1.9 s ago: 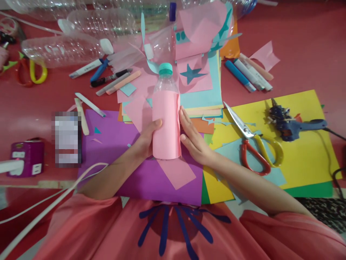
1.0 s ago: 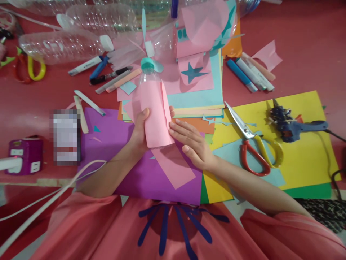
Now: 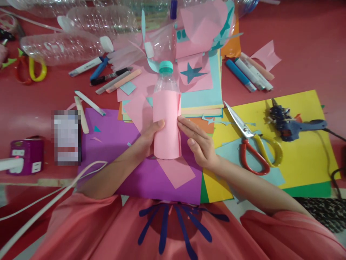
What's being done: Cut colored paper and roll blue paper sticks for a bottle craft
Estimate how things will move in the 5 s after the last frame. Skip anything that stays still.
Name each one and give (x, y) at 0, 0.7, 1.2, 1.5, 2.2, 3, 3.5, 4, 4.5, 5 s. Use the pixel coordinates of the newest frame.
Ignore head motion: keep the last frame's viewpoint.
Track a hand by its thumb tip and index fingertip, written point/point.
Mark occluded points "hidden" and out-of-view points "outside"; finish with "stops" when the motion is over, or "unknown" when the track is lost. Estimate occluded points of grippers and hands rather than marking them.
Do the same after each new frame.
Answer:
pink-wrapped plastic bottle with teal cap: (167, 116) (175, 123) (171, 120) (161, 110) (148, 101) (174, 122) (153, 103) (175, 82) (166, 77) (166, 77)
pink paper strip: (173, 168) (173, 168) (173, 168) (173, 168) (173, 168) (173, 168) (173, 168) (173, 168) (165, 147) (176, 156)
left hand: (165, 120)/(178, 116) (174, 131)/(180, 123) (170, 125)/(179, 117) (161, 113)/(176, 115) (145, 102)/(162, 104) (175, 129)/(177, 119) (155, 105)/(161, 107) (158, 113)/(158, 103) (152, 114)/(150, 101) (173, 126)/(168, 105)
right hand: (188, 142)/(177, 121) (194, 133)/(187, 108) (186, 138)/(187, 110) (182, 144)/(177, 120) (178, 154)/(166, 134) (194, 134)/(190, 106) (180, 149)/(175, 125) (199, 115)/(206, 88) (189, 123)/(187, 103) (176, 138)/(172, 117)

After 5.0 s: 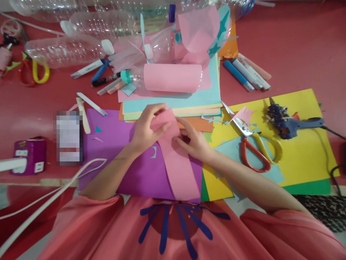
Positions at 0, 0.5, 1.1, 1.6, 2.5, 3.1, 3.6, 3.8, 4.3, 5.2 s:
pink paper strip: (176, 154) (173, 130) (171, 130) (178, 115) (179, 140) stops
left hand: (172, 125)/(167, 104) (169, 119)/(168, 107) (159, 111)/(167, 108) (172, 120)/(168, 124) (176, 126)/(175, 118) (173, 124)/(173, 118) (174, 123)/(173, 118) (173, 123)/(172, 113) (173, 123)/(174, 118) (173, 124)/(175, 120)
right hand: (175, 137)/(172, 116) (185, 129)/(174, 112) (179, 143)/(172, 144) (184, 122)/(191, 128) (182, 122)/(188, 129) (185, 119)/(189, 127) stops

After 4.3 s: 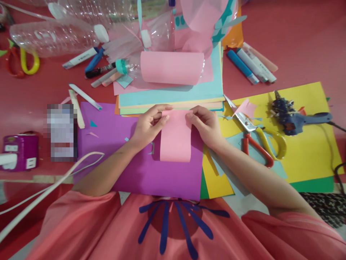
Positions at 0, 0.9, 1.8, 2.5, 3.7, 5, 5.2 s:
pink paper strip: (176, 136) (176, 136) (188, 104) (180, 99) (183, 96) (186, 94) (186, 94)
left hand: (172, 116)/(173, 111) (172, 118)/(174, 114) (163, 111)/(163, 103) (150, 98)/(148, 97) (154, 102)/(151, 91) (158, 108)/(149, 90) (158, 105)/(155, 100)
right hand: (185, 113)/(190, 123) (186, 113)/(189, 123) (217, 92)/(213, 105) (206, 96)/(205, 105) (209, 94)/(210, 104) (213, 92)/(213, 103) (213, 91)/(211, 103)

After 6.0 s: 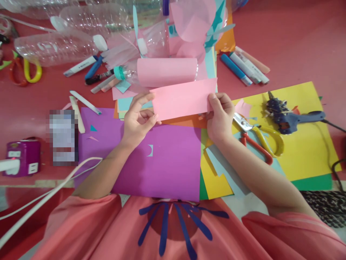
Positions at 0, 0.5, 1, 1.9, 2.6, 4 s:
pink paper strip: (184, 100) (186, 97) (182, 141) (176, 132) (176, 123) (182, 132)
black pen: (101, 76) (101, 76) (101, 76) (129, 81) (214, 122) (202, 134)
left hand: (159, 117)/(154, 96) (163, 125)/(152, 92) (105, 83)/(99, 72) (127, 96)/(124, 86) (185, 162)/(194, 148) (196, 173)/(199, 152)
right hand: (210, 94)/(207, 104) (208, 98)/(206, 99) (189, 125)/(175, 118) (196, 111)/(190, 104) (195, 105)/(202, 110) (175, 133)/(172, 131)

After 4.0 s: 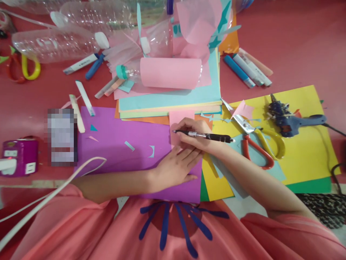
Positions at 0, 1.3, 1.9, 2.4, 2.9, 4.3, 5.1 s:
black pen: (204, 136) (204, 131) (202, 132) (202, 132) (204, 132) (204, 134) (213, 126)
left hand: (197, 175)/(200, 153) (176, 159)/(185, 150) stops
right hand: (177, 134)/(174, 132) (175, 129)/(182, 138) (174, 129)/(181, 137) (175, 129)/(180, 137) (176, 127)/(181, 135) (176, 127)/(182, 136) (185, 122)/(192, 129)

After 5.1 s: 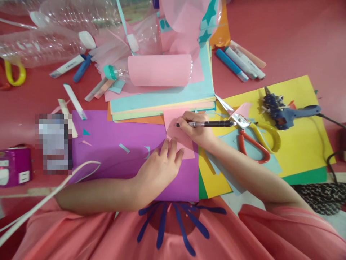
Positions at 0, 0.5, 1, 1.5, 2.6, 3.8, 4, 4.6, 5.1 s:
black pen: (205, 124) (205, 123) (210, 117) (207, 118) (212, 112) (219, 110) (218, 111) (214, 108) (214, 108)
left hand: (170, 159)/(180, 150) (170, 158)/(180, 149) (175, 147)/(181, 139) (175, 148)/(182, 138) (176, 150)/(182, 139) (176, 152)/(185, 139) stops
right hand: (179, 121)/(186, 128) (180, 120)/(189, 126) (179, 116)/(187, 125) (180, 119)/(189, 125) (185, 117)/(194, 123) (186, 107)/(190, 116) (183, 109)/(190, 118) (186, 117)/(196, 121) (186, 115)/(199, 120)

